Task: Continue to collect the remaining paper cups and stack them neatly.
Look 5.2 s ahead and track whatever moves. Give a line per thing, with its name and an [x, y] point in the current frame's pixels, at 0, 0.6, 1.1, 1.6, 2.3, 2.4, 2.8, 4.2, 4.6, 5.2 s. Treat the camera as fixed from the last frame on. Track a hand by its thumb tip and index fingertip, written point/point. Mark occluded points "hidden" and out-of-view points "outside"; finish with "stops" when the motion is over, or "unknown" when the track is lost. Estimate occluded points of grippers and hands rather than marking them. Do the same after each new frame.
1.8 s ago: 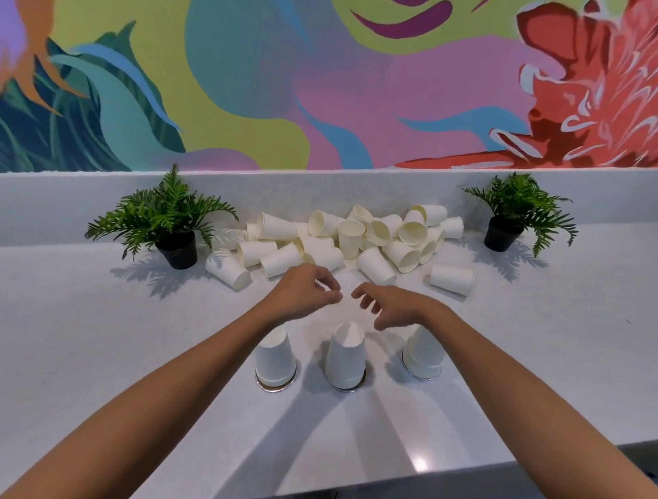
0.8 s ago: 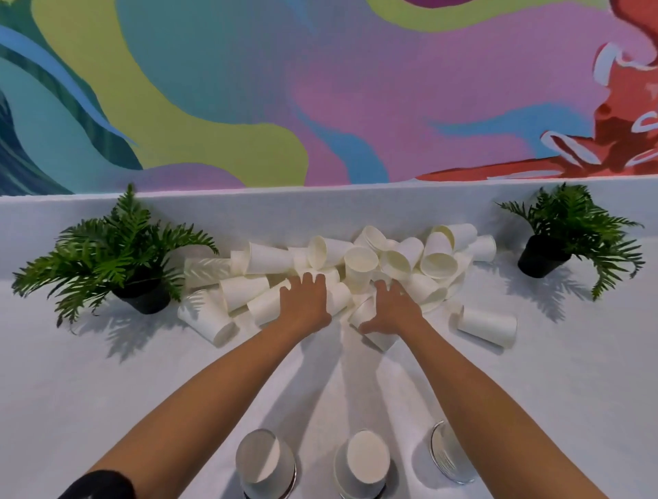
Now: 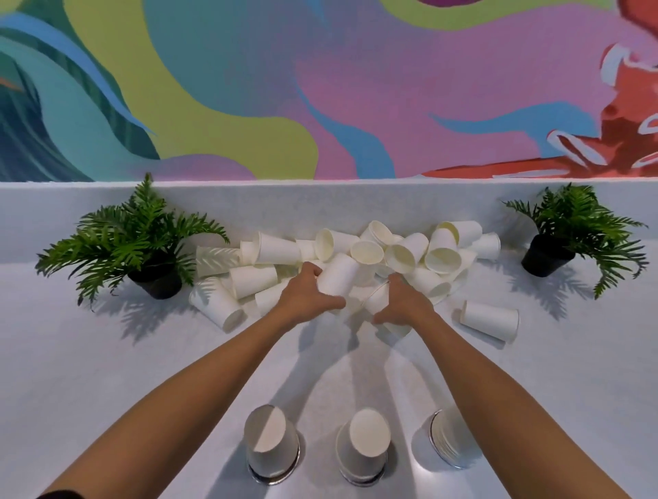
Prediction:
white paper cup: [337, 277] [264, 370] [261, 456] [259, 484] hidden hidden hidden hidden hidden hidden
white paper cup: [386, 306] [349, 308] [320, 340] [261, 397] [271, 440] stops
white paper cup: [217, 305] [217, 305] [217, 305] [217, 305] [217, 305] [217, 305] [217, 305] [198, 305] [245, 324] [331, 359]
white paper cup: [272, 298] [272, 298] [272, 298] [272, 298] [272, 298] [272, 298] [272, 298] [299, 318] [317, 294] [363, 295]
left hand: [345, 302]/[322, 274] [292, 402]/[272, 326] [286, 472]/[269, 379] [285, 434]/[268, 368] [275, 473]/[271, 409] [264, 479]/[267, 403] [214, 391]/[222, 340] [216, 312]/[231, 293] [251, 344]/[251, 306] [353, 367]/[336, 318]
right hand: [368, 321]/[388, 280] [327, 317]/[348, 287] [311, 351]/[331, 324] [242, 432]/[259, 366] [260, 462]/[250, 402] [262, 460]/[255, 392] [288, 390]/[292, 346] [291, 333]/[295, 297] [307, 315]/[318, 277] [337, 323]/[363, 286]

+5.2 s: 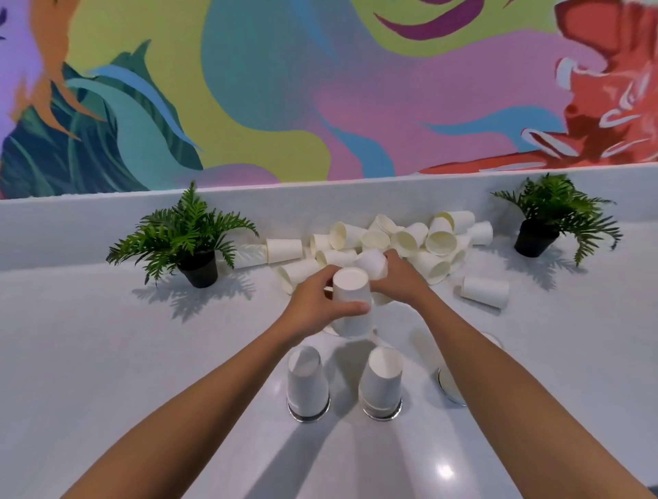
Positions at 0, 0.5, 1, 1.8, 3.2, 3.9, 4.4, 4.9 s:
white paper cup: [352, 300] [390, 371] [380, 385] hidden hidden hidden hidden hidden
white paper cup: [373, 270] [420, 280] [396, 319] [373, 380] stops
white paper cup: [337, 258] [337, 258] [337, 258] [337, 258] [342, 258] [352, 277] [350, 256] [311, 271]
white paper cup: [430, 268] [430, 268] [430, 268] [430, 268] [432, 301] [422, 311] [394, 266] [354, 258]
left hand: [369, 304]/[353, 274] [403, 389]/[397, 343] [362, 353]/[360, 305] [370, 362]/[370, 344] [334, 268]/[331, 254] [344, 293]/[337, 266] [365, 272]/[339, 255] [333, 281]/[312, 261]
right hand: [354, 286]/[373, 259] [397, 282]/[412, 264] [377, 331]/[390, 292] [366, 392]/[368, 351] [424, 306]/[434, 279] [405, 305]/[412, 283] [380, 254]/[393, 243] [345, 241]/[358, 238]

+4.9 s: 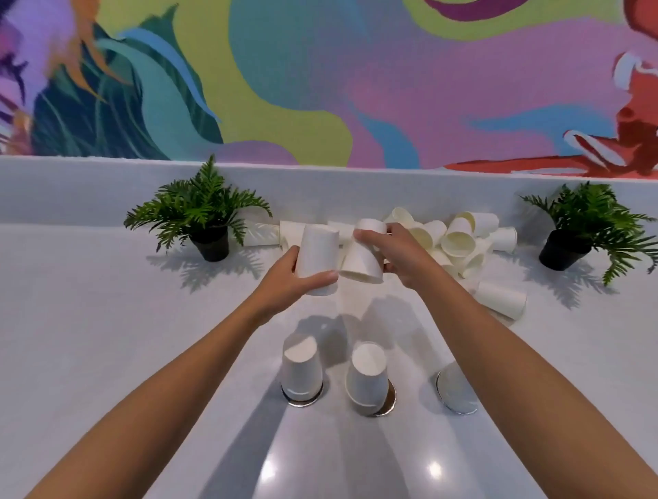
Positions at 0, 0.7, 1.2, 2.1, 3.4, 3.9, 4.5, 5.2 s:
white paper cup: [318, 258] [296, 367] [292, 388] hidden hidden hidden hidden hidden
white paper cup: [365, 250] [339, 286] [305, 339] [306, 360] stops
white paper cup: [303, 249] [303, 249] [303, 249] [303, 249] [311, 253] [310, 255] [352, 241] [430, 271]
white paper cup: [362, 235] [362, 235] [362, 235] [362, 235] [349, 262] [355, 276] [401, 262] [495, 323]
left hand: [338, 270]/[320, 247] [310, 348]/[301, 305] [302, 324]/[298, 311] [285, 263]/[287, 266] [307, 257]/[305, 239] [312, 265]/[303, 241] [363, 233]/[347, 235] [452, 278]/[418, 258]
right hand: [356, 231]/[371, 230] [326, 270]/[348, 250] [291, 352]/[304, 299] [345, 285]/[333, 264] [346, 241]/[354, 241] [339, 266]/[363, 241] [384, 249]/[410, 231] [475, 311]/[507, 276]

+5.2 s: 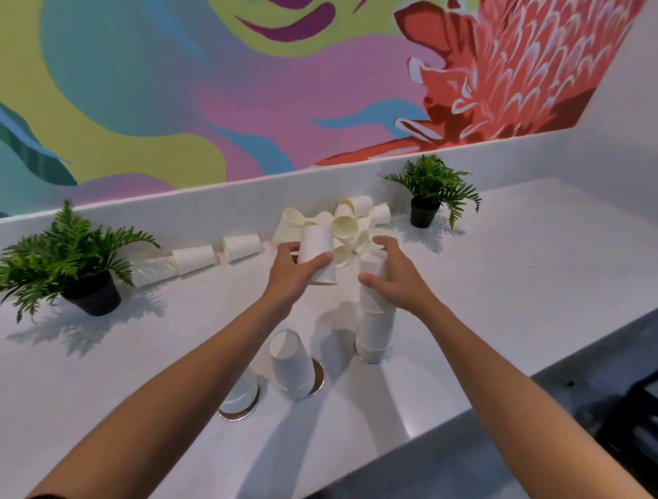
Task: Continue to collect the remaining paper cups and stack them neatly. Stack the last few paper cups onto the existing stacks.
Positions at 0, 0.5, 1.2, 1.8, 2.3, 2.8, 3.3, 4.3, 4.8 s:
white paper cup: [317, 253] [337, 263] [383, 298] [373, 318] stops
white paper cup: [374, 278] [376, 322] [373, 341] hidden hidden hidden hidden hidden hidden
white paper cup: [386, 262] [386, 262] [386, 262] [386, 262] [386, 262] [384, 265] [382, 258] [381, 194] [351, 204]
left hand: [331, 252]/[303, 244] [353, 264]/[323, 243] [392, 314]/[387, 266] [379, 332]/[379, 280] [311, 283]/[320, 250] [330, 231]/[316, 218] [364, 217]/[337, 203] [360, 230]/[335, 211] [351, 223]/[327, 193]
right hand: [357, 273]/[374, 238] [363, 324]/[372, 280] [372, 340]/[381, 293] [376, 343]/[371, 308] [382, 270]/[382, 252] [380, 274]/[381, 250] [381, 268]/[383, 250] [377, 183]/[386, 185] [340, 197]/[340, 207]

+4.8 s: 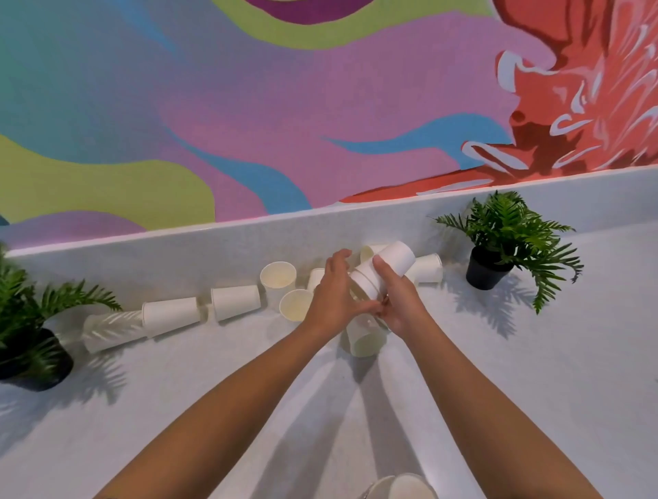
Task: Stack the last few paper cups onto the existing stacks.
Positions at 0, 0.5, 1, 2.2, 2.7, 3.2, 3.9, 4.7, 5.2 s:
white paper cup: [387, 265] [383, 276] [372, 286] [241, 434] outside outside outside outside outside
white paper cup: [370, 280] [367, 292] [360, 302] [241, 492] outside outside hidden hidden hidden
white paper cup: [296, 310] [300, 318] [313, 302] [173, 439] outside outside stops
left hand: [384, 301]/[352, 250] [294, 332]/[310, 284] [315, 320]/[303, 277] outside/[146, 432] outside outside outside outside outside/[245, 492]
right hand: [371, 258]/[371, 264] [367, 270]/[372, 278] [357, 279]/[363, 287] outside/[235, 425] outside outside outside outside outside/[268, 487]

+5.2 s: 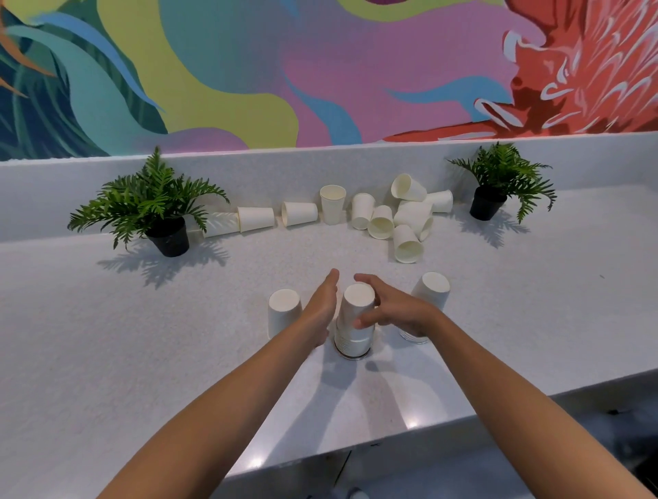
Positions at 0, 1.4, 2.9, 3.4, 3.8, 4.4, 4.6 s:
white paper cup: [407, 245] [408, 238] [368, 223] [375, 219] [363, 221] [336, 223] [334, 226]
white paper cup: [412, 215] [412, 215] [401, 193] [386, 201] [367, 207] [335, 211] [333, 214]
left hand: [335, 271]/[334, 286] [375, 223]/[370, 236] [378, 220]/[366, 225] [382, 203]/[363, 213] [377, 217]/[363, 223] [348, 218]/[330, 224] [349, 223]/[327, 222]
right hand: [353, 325]/[351, 279] [390, 227]/[405, 232] [400, 173]/[421, 172] [388, 181]/[405, 186] [378, 190]/[369, 202] [370, 211]/[388, 204] [364, 216]/[389, 203]

